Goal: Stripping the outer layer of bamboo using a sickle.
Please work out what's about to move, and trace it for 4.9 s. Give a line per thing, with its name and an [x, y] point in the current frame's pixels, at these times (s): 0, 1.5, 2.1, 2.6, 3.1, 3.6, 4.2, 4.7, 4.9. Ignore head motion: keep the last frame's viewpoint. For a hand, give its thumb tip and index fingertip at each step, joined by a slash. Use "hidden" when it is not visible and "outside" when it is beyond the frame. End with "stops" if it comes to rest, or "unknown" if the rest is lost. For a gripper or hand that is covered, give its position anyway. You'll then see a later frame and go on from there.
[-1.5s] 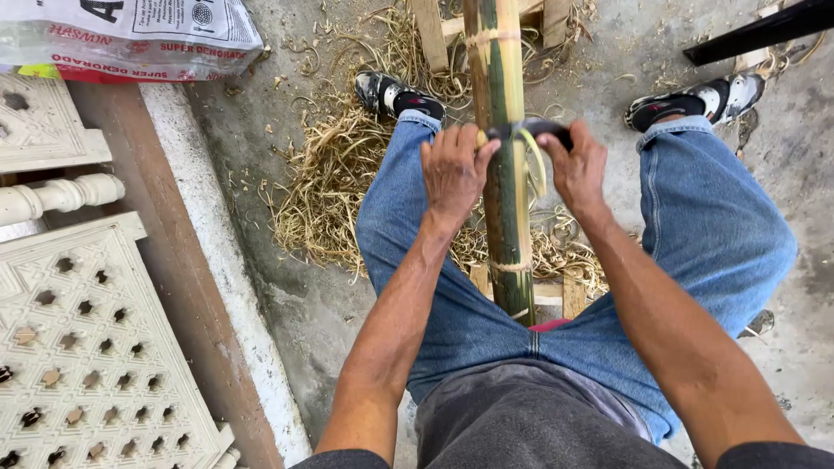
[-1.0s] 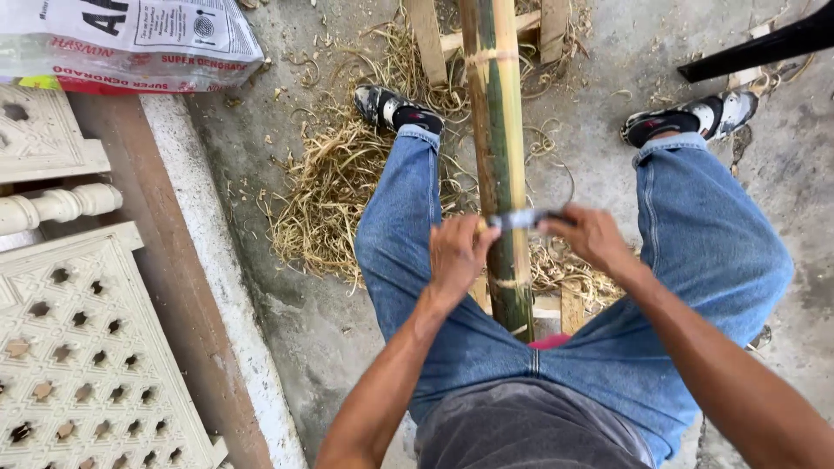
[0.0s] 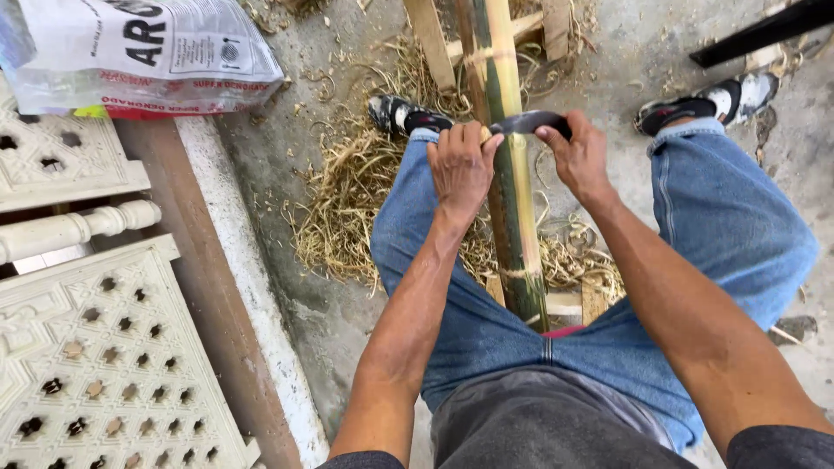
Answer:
curved sickle with wooden handle: [521, 124] hidden [512, 101] [524, 247] outside outside [507, 57] [524, 198] [527, 258]
left hand: [502, 136]/[479, 138] outside [491, 112]/[470, 113] [500, 255]/[485, 246] outside unknown
right hand: [539, 128]/[555, 127] outside [536, 107]/[560, 107] [546, 255]/[563, 256] outside outside [539, 59]/[560, 62] [551, 199]/[569, 210] [550, 260]/[573, 261]

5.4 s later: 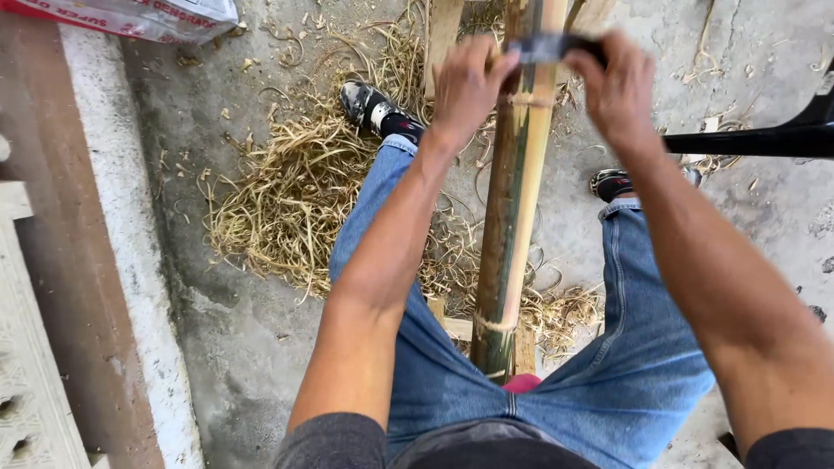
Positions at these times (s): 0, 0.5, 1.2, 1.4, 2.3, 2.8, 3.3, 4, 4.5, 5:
curved sickle with wooden handle: [543, 48] [548, 13] [541, 167] [535, 234] [542, 35] [555, 11] [539, 137] [507, 301] [523, 203] [503, 306]
left hand: [517, 57]/[493, 69] [518, 7]/outside [515, 175]/[496, 165] [506, 236]/[487, 233] [517, 42]/[495, 42] [529, 13]/[510, 2] [509, 150]/[488, 151] [487, 312]/[472, 303] [498, 219]/[478, 217] [481, 317]/[467, 309]
right hand: [572, 50]/[590, 44] [588, 11]/outside [559, 176]/[583, 185] [550, 244]/[571, 256] [571, 44]/[590, 37] [584, 10]/[588, 7] [559, 148]/[576, 148] [521, 304]/[535, 303] [539, 214]/[555, 214] [523, 304]/[535, 305]

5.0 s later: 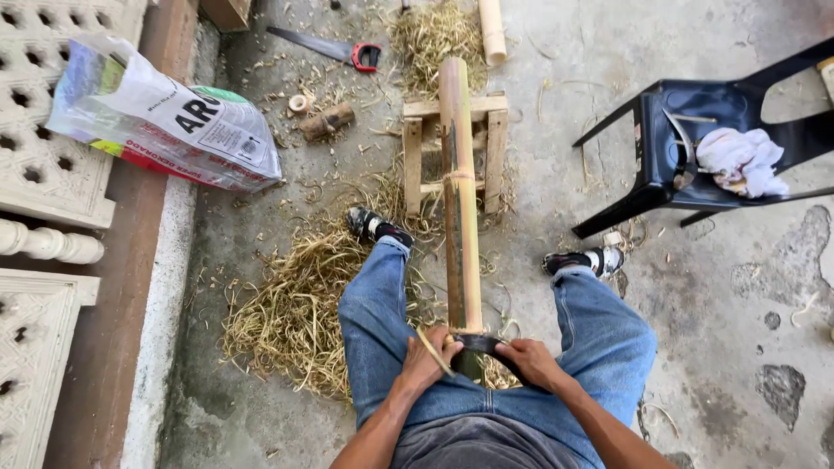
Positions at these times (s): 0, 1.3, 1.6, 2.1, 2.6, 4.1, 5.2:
curved sickle with wooden handle: [480, 343] [403, 228] [427, 214] [468, 168] hidden [485, 317] [466, 137]
thick partly stripped bamboo pole: [460, 211] [462, 233] [468, 243] stops
left hand: [459, 341]/[448, 338] [405, 267]/[415, 276] [407, 251]/[408, 267] [452, 172]/[438, 181] [446, 112]/[436, 115] [474, 310]/[457, 311] [451, 134]/[440, 141]
right hand: [499, 346]/[512, 352] [449, 336]/[473, 323] [514, 285]/[530, 284] [488, 169]/[493, 171] [479, 112]/[484, 112] [499, 326]/[512, 332] unknown

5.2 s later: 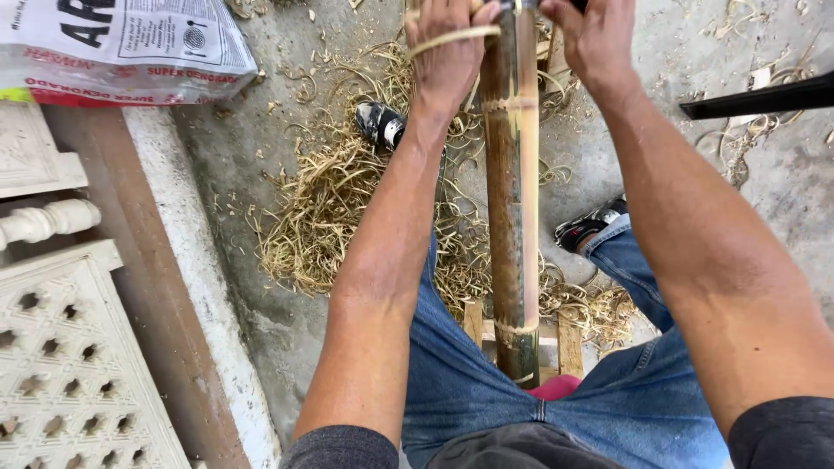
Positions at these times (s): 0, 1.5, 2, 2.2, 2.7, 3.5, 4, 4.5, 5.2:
curved sickle with wooden handle: [521, 3] [525, 223] [530, 186] [531, 174] [536, 134] [524, 333] [524, 201] [525, 40] [531, 217]
left hand: [492, 2]/[473, 14] [501, 239]/[481, 237] [492, 37]/[473, 46] [494, 39]/[475, 44] [511, 146]/[488, 142] [503, 339]/[489, 324] unknown

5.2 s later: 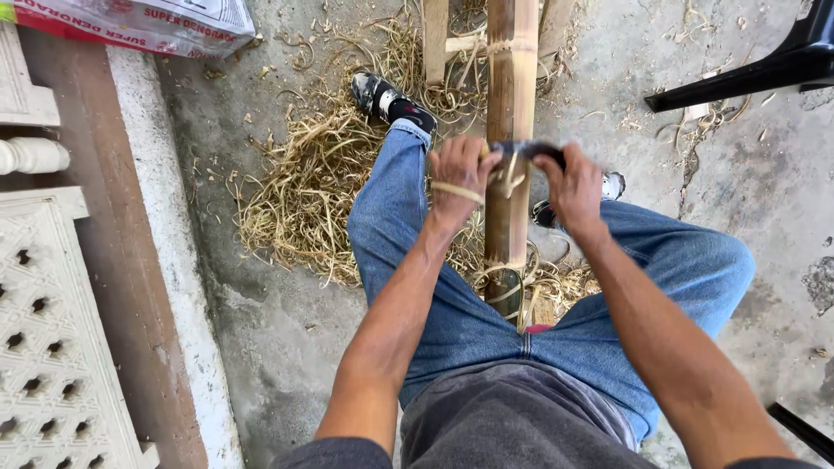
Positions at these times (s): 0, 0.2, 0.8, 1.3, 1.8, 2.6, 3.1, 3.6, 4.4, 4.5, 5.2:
curved sickle with wooden handle: [520, 149] [515, 242] outside outside [516, 103] [500, 86] [511, 70] [510, 226] [395, 145] [393, 152] [409, 189]
thick partly stripped bamboo pole: [509, 137] [509, 137] [509, 137] [509, 137] [509, 137] [509, 137] [509, 137] [509, 137] [509, 137] [529, 102] [511, 87]
left hand: [500, 152]/[482, 150] [495, 246]/[478, 237] [484, 0]/[467, 11] outside [491, 111]/[473, 109] [475, 94]/[461, 91] [486, 77]/[468, 74] [486, 234]/[473, 222] [400, 189]/[414, 204] [398, 191]/[408, 207] [424, 205]/[407, 213]
right hand: [540, 153]/[557, 164] [530, 250]/[549, 259] outside unknown

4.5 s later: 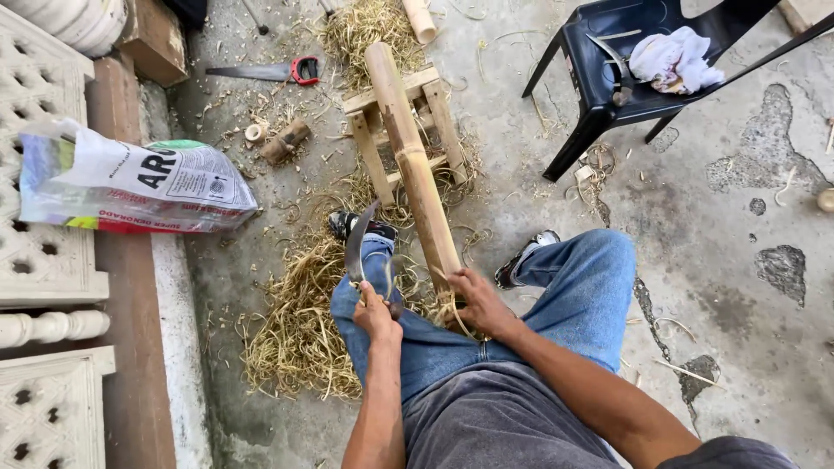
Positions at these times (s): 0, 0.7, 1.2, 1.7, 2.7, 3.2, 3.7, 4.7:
curved sickle with wooden handle: [354, 254] [368, 272] [315, 260] [331, 277] [409, 201] [382, 117] [392, 127] [426, 201]
thick partly stripped bamboo pole: [422, 190] [414, 189] [410, 191] [409, 200] stops
left hand: [364, 282]/[375, 294] [380, 281]/[372, 294] [336, 289]/[324, 301] [350, 314]/[335, 323] [388, 214]/[381, 234] [372, 132]/[368, 146] [377, 137]/[372, 141] [410, 212]/[400, 222]
right hand: [452, 312]/[453, 275] [507, 254]/[504, 258] [425, 289]/[454, 269] [435, 310]/[456, 293] [431, 181]/[437, 175] [393, 114]/[405, 110] unknown

